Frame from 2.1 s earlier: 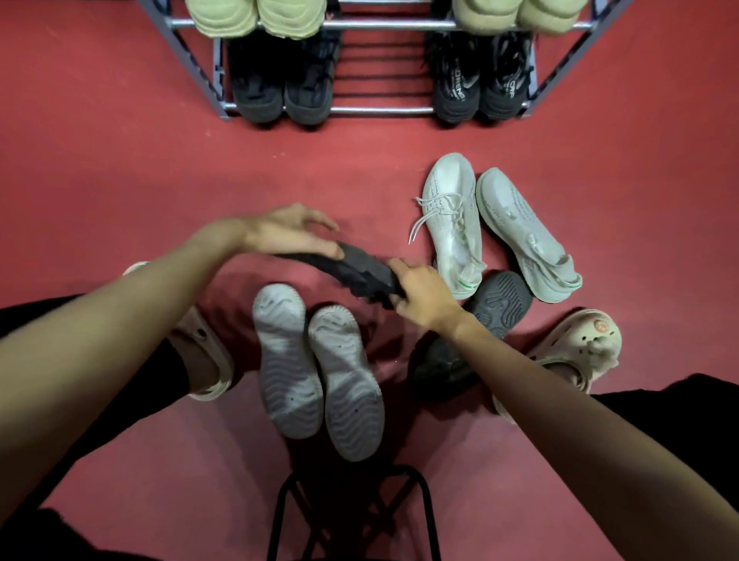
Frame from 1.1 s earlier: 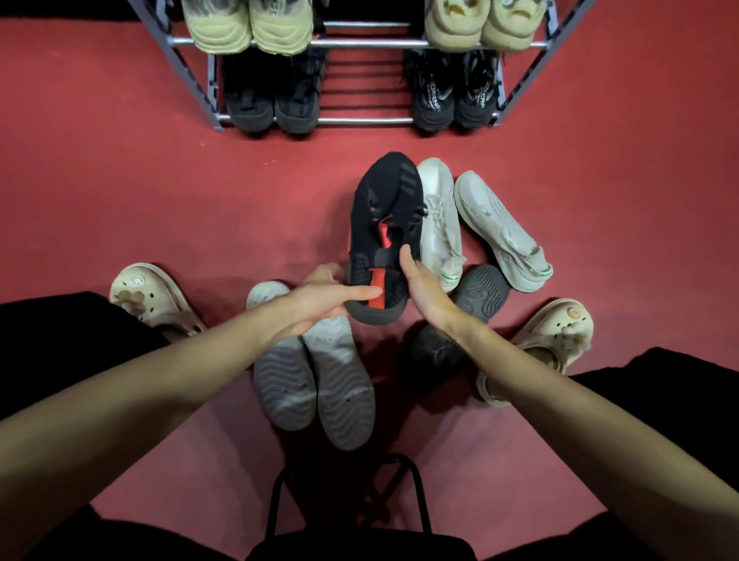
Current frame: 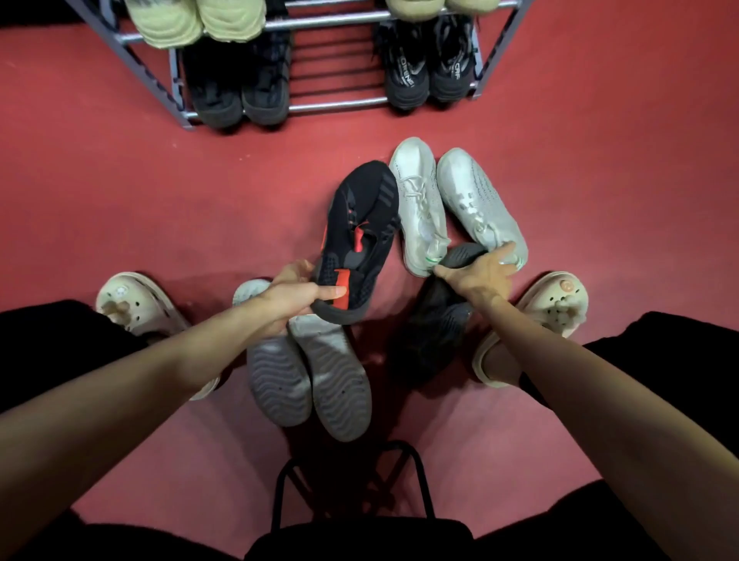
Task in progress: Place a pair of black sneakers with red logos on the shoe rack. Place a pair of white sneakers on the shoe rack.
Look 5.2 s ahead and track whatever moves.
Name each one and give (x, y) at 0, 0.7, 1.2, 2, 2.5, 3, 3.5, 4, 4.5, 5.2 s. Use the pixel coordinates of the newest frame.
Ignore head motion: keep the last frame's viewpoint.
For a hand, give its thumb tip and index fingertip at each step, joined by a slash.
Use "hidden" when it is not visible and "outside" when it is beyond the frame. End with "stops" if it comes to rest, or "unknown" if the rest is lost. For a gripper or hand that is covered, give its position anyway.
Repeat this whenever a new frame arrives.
black sneaker with red tabs: (358, 239) (253, 179) (273, 212) (270, 181) outside outside outside outside outside outside
black sneaker with red tabs: (441, 310) (368, 209) (356, 236) (384, 196) (565, 26) outside outside outside outside outside
left hand: (342, 294)/(334, 279) (270, 226)/(242, 226) (278, 251)/(269, 246) (276, 222)/(243, 221) (340, 99)/(312, 83) outside outside outside outside (438, 268)/(411, 252)
right hand: (431, 265)/(499, 248) (370, 230)/(408, 179) (351, 297)/(393, 262) (419, 207)/(403, 220) (605, 100)/(587, 126) outside outside outside outside (467, 256)/(508, 208)

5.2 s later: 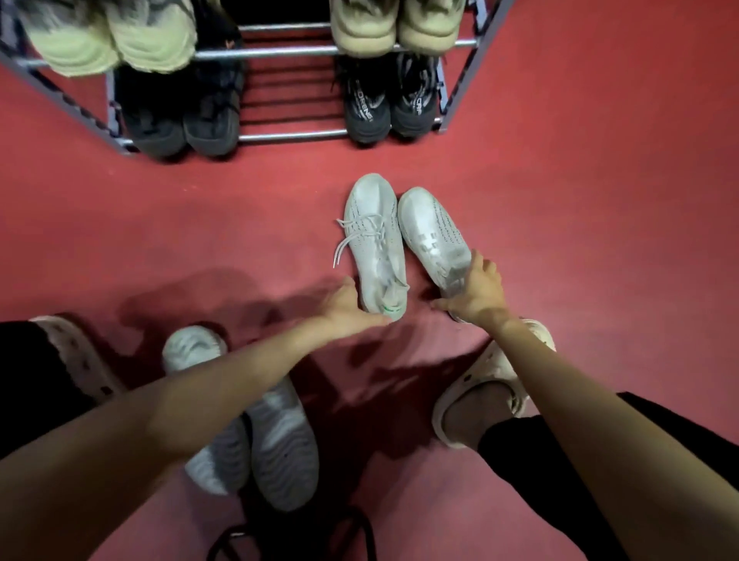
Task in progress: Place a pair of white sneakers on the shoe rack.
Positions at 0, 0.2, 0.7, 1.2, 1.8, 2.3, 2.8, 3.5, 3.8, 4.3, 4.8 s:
white sneaker with green tab and loose laces: (376, 245) (376, 245) (376, 245) (366, 256) (153, 185) hidden hidden hidden hidden hidden hidden
white sneaker with green tab: (440, 245) (439, 245) (437, 246) (431, 259) (385, 164) hidden hidden hidden hidden hidden hidden
left hand: (392, 320)/(365, 300) (421, 309)/(362, 290) (402, 295)/(363, 299) (367, 284)/(355, 284) (109, 276)/(150, 270) unknown
right hand: (426, 305)/(472, 253) (429, 313)/(474, 253) (445, 307)/(478, 279) (413, 295)/(448, 280) (357, 250)/(439, 207) unknown

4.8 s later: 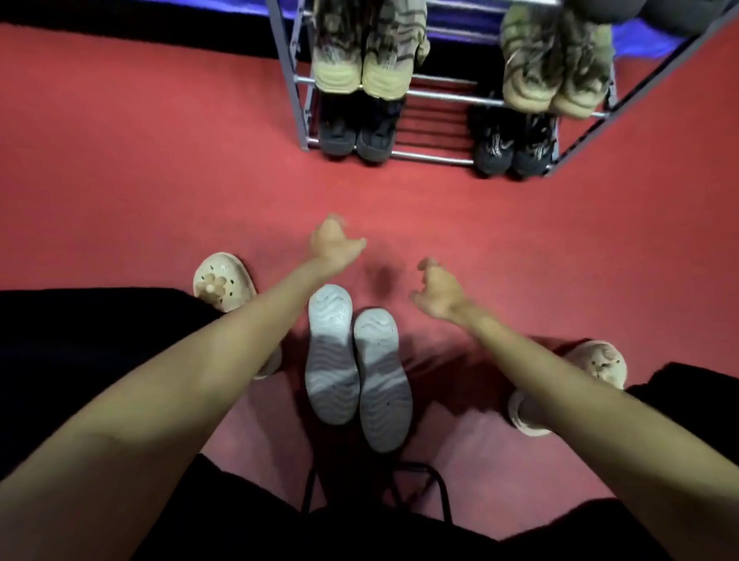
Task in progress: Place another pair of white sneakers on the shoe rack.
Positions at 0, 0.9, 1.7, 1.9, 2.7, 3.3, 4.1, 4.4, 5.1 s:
plain white sneaker: (331, 354) (335, 349) (386, 213) (372, 261) (369, 259) (394, 249) outside hidden outside
plain white sneaker: (382, 379) (381, 374) (449, 245) (438, 277) (430, 283) (449, 267) outside hidden outside
left hand: (364, 238)/(345, 231) (352, 302)/(330, 298) (367, 248)/(382, 229) (361, 306)/(363, 303) (380, 303)/(353, 301) (402, 280)/(377, 269) (653, 34)/(614, 41) outside outside
right hand: (410, 292)/(423, 271) (374, 345)/(384, 309) (460, 277)/(466, 252) (447, 323)/(446, 293) (406, 328)/(437, 323) (447, 283)/(460, 285) outside outside outside

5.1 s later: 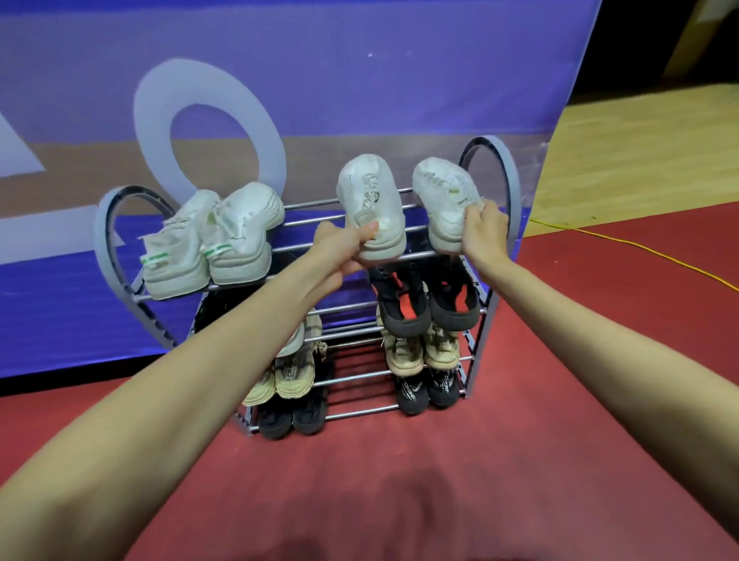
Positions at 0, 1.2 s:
plain white sneaker: (372, 207) (393, 215)
left hand: (378, 227)/(366, 234) (384, 234)/(382, 250)
right hand: (477, 208)/(475, 210) (470, 238)/(479, 220)

